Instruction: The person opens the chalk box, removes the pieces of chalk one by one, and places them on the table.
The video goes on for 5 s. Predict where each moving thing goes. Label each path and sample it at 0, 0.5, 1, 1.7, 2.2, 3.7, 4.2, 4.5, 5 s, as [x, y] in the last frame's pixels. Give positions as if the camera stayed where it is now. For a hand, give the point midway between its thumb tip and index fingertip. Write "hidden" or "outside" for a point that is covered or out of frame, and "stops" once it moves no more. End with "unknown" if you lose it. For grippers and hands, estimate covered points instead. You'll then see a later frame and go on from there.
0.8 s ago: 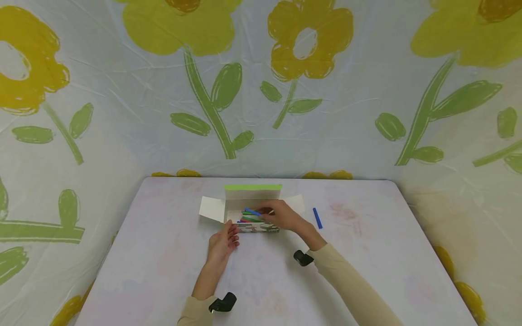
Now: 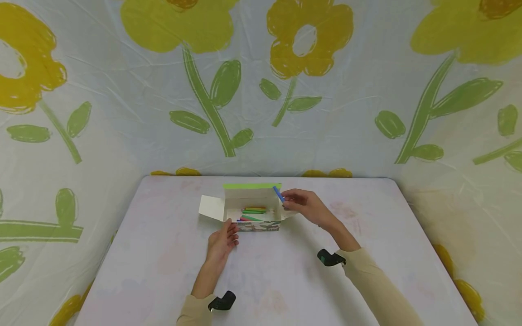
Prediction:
light blue chalk stick: [280, 196] [306, 194] [324, 204] [327, 215] [324, 218] hidden [324, 219] stops
right hand: [292, 201] [317, 200] [334, 210] [338, 218] [335, 221] [300, 192] [272, 204] [260, 211] [256, 216]

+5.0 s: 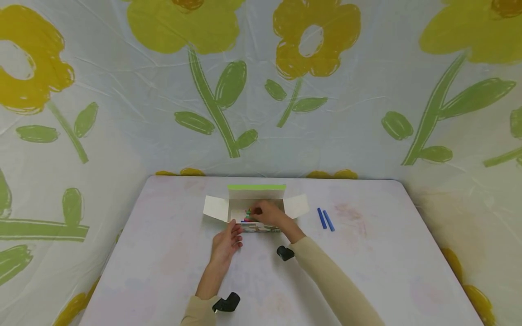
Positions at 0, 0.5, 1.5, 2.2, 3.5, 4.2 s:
mint green chalk stick: [251, 218] [252, 218] [271, 207] [310, 212] [323, 239] [323, 240]
right hand: [260, 217] [262, 219] [277, 204] [319, 209] [332, 229] [314, 199]

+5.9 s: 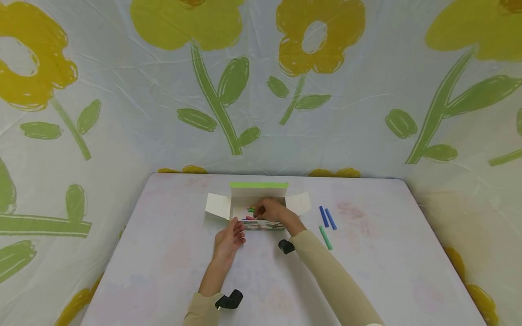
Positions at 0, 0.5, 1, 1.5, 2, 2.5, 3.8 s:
light pink chalk stick: [252, 217] [252, 217] [265, 209] [288, 205] [319, 210] [335, 234] [331, 236]
right hand: [265, 217] [264, 218] [270, 209] [294, 204] [327, 210] [343, 232] [326, 194]

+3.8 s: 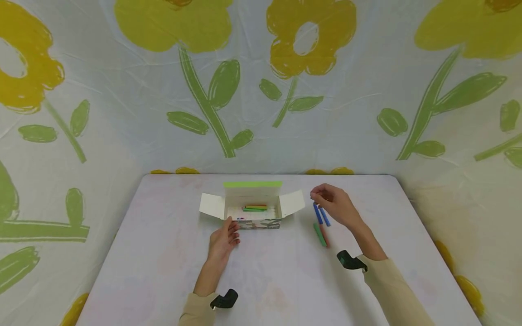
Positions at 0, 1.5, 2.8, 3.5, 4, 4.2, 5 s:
magenta chalk stick: hidden [249, 225] [256, 214] [283, 214] [321, 215] [333, 221] [339, 239]
right hand: [320, 196] [258, 219] [264, 214] [295, 210] [334, 214] [346, 219] [349, 238]

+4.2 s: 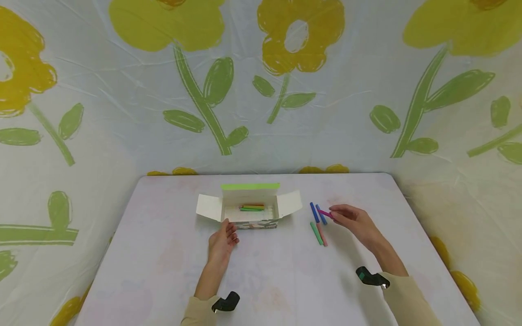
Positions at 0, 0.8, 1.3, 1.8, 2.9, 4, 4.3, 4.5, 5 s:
magenta chalk stick: [327, 215] [334, 233] stops
right hand: [340, 212] [343, 231] [338, 215] [316, 199] [265, 204] [258, 219] [259, 219] [258, 219] [252, 219]

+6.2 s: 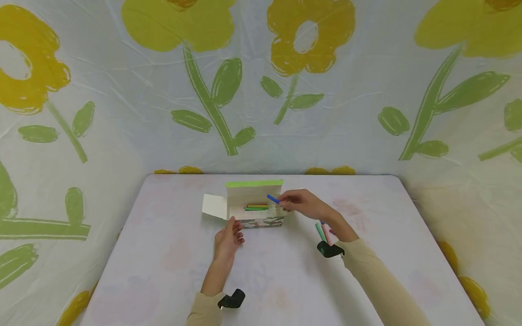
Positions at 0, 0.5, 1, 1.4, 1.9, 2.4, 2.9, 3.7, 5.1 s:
dark blue chalk stick: [276, 200] [312, 193] [338, 207] [342, 219] [342, 223] stops
right hand: [288, 204] [324, 198] [348, 211] [353, 222] [353, 225] [346, 204] [320, 190] [269, 204] [260, 220]

